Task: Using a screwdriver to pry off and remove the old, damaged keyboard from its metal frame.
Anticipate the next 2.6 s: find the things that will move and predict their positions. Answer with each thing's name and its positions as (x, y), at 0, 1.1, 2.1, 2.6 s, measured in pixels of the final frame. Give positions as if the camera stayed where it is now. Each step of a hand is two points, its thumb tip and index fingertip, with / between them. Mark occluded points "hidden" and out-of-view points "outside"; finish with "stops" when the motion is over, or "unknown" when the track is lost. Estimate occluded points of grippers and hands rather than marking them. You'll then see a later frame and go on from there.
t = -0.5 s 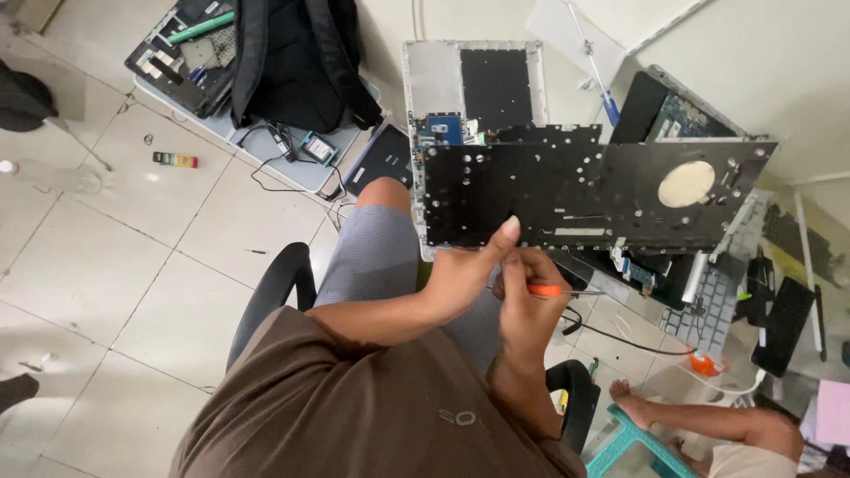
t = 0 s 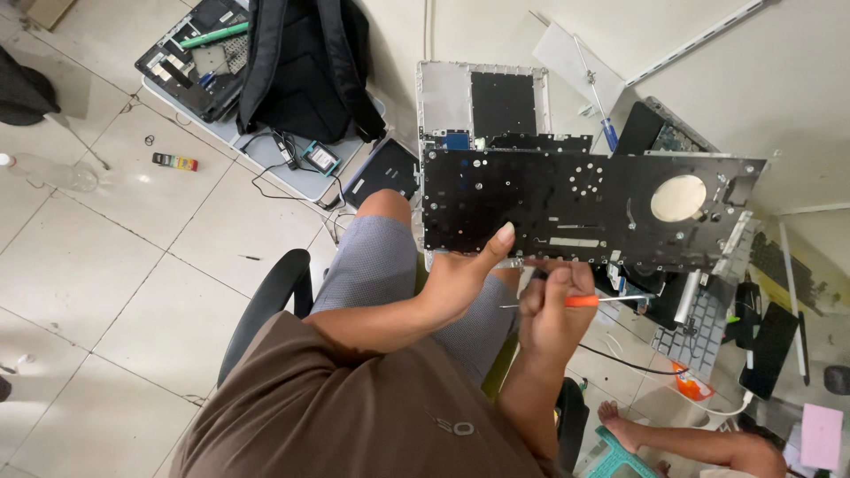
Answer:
black perforated metal keyboard plate: (584, 207) (596, 229) (528, 228) (516, 225)
orange-handled screwdriver: (582, 301) (626, 317) (643, 335) (634, 332)
left hand: (513, 234)/(506, 222) (449, 218)/(447, 203) (404, 177)/(407, 151) (388, 175)/(395, 149)
right hand: (564, 275)/(556, 281) (609, 288)/(601, 304) (624, 305)/(616, 316) (617, 308)/(612, 309)

